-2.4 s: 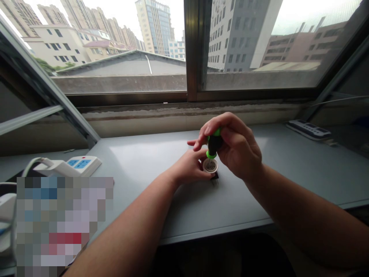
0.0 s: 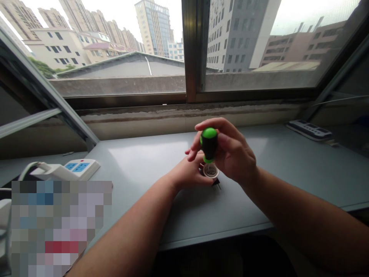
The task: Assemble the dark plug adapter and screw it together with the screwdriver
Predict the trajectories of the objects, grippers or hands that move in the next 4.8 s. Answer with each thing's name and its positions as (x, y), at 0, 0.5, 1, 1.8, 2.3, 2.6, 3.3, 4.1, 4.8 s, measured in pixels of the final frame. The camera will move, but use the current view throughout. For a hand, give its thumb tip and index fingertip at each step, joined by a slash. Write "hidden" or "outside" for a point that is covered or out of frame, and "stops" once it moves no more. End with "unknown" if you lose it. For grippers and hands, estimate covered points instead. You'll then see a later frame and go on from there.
green and black screwdriver: (209, 146) (220, 139) (227, 138) (222, 142) (231, 139) (224, 138) (218, 137) (222, 137) (222, 138)
left hand: (215, 180)/(215, 170) (214, 180)/(212, 173) (213, 180)/(212, 174) (216, 181)/(215, 173) (220, 184)/(210, 173) (220, 184)/(209, 173) (220, 183)/(208, 173) (220, 181)/(211, 173) (218, 177)/(218, 169)
right hand: (216, 140)/(204, 130) (238, 120)/(219, 119) (241, 118)/(226, 124) (232, 124)/(225, 124) (254, 117)/(235, 122) (244, 115)/(226, 119) (233, 119)/(224, 115) (229, 125)/(228, 117) (228, 131)/(225, 121)

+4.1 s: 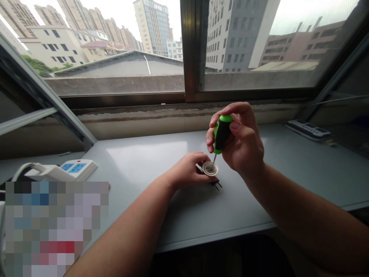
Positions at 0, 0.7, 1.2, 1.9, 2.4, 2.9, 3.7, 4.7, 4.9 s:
green and black screwdriver: (221, 138) (220, 138) (225, 139) (228, 139) (227, 137) (218, 139) (218, 138) (220, 145) (223, 144)
dark plug adapter body: (214, 182) (210, 183) (210, 186) (208, 187) stops
left hand: (219, 182)/(209, 173) (216, 177)/(216, 169) (215, 177)/(216, 171) (213, 178)/(214, 172) (212, 179)/(215, 172) (212, 180)/(214, 173) (212, 180)/(214, 173) (211, 180)/(209, 175) (211, 180)/(211, 173)
right hand: (228, 125)/(226, 117) (227, 131)/(224, 121) (232, 133)/(229, 124) (241, 125)/(229, 125) (227, 136)/(229, 123) (227, 130)/(218, 120) (228, 133)/(216, 119) (229, 138)/(218, 139) (232, 138)/(221, 139)

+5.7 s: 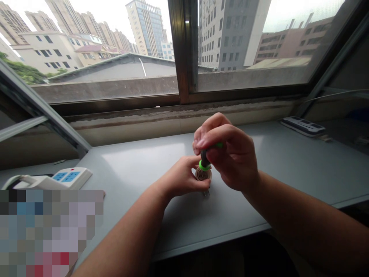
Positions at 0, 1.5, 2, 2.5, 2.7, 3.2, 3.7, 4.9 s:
green and black screwdriver: (206, 158) (219, 141) (233, 125) (224, 137) (223, 139) (221, 142) (221, 143) (221, 132)
dark plug adapter body: (205, 192) (205, 191) (207, 181) (193, 166) stops
white round socket piece: (202, 175) (202, 174) (203, 173) (190, 155) (186, 154) (186, 156) (183, 157) (192, 173)
left hand: (208, 184)/(209, 174) (208, 184)/(210, 175) (204, 179)/(210, 174) (193, 149)/(192, 154) (191, 147)/(190, 151) (186, 143)/(192, 151) (189, 155)/(185, 148) (195, 178)/(195, 166)
right hand: (209, 154)/(202, 148) (218, 138)/(212, 127) (251, 92)/(238, 103) (228, 113)/(224, 121) (226, 116)/(223, 123) (222, 120)/(218, 128) (220, 122)/(218, 129) (235, 99)/(229, 112)

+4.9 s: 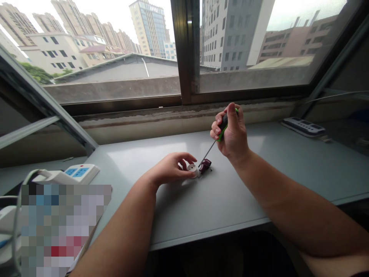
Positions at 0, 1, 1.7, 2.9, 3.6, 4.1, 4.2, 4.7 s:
green and black screwdriver: (220, 132) (209, 135) (214, 133) (229, 133) (226, 137) (229, 141) (228, 142) (210, 159)
dark plug adapter body: (205, 166) (205, 166) (205, 166) (204, 162) (202, 154) (190, 160) (187, 167) (184, 182)
white round socket piece: (193, 170) (196, 170) (195, 169) (197, 164) hidden hidden hidden (179, 158)
left hand: (196, 175)/(196, 164) (201, 175)/(199, 168) (199, 174)/(199, 166) (210, 167)/(210, 158) (207, 159)/(206, 153) (194, 151)/(186, 158) (195, 159)/(182, 167) (188, 187)/(186, 173)
right hand: (232, 101)/(228, 113) (208, 117)/(213, 121) (217, 110)/(219, 118) (230, 122)/(237, 114) (220, 127)/(223, 119) (217, 129)/(219, 123) (211, 137)/(212, 130) (214, 173)/(209, 163)

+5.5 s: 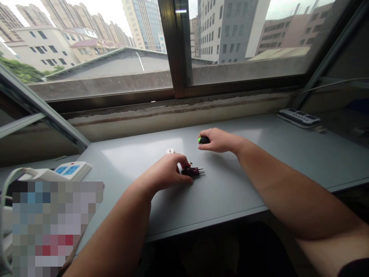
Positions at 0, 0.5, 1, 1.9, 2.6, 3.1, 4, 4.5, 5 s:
green and black screwdriver: (205, 140) (210, 132) (197, 144) (191, 146) (197, 138) (193, 142) (195, 140) (193, 139) (194, 137)
left hand: (194, 181)/(189, 171) (199, 185)/(192, 174) stops
right hand: (199, 148)/(202, 145) (216, 98)/(208, 120) (194, 119)/(191, 125) (195, 119)/(188, 128) (202, 107)/(196, 119) (194, 124)/(199, 120) (197, 119)/(197, 116) (194, 119)/(194, 116) (199, 112)/(190, 112)

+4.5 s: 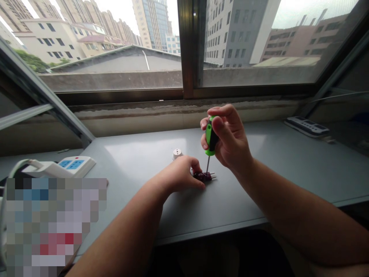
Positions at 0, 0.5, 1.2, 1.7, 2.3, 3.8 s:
green and black screwdriver: (212, 140) (211, 138) (207, 138) (210, 133) (225, 151) (217, 156)
dark plug adapter body: (203, 177) (203, 177) (203, 177) (203, 178) (201, 176) (172, 138)
left hand: (206, 190)/(199, 177) (206, 190)/(199, 177) (206, 190)/(199, 177) (206, 190)/(200, 177) (203, 184)/(198, 175) (174, 131)/(171, 135)
right hand: (216, 119)/(213, 117) (220, 112)/(208, 112) (213, 120)/(203, 111) (219, 112)/(210, 100) (212, 143)/(212, 136) (207, 155)/(205, 156)

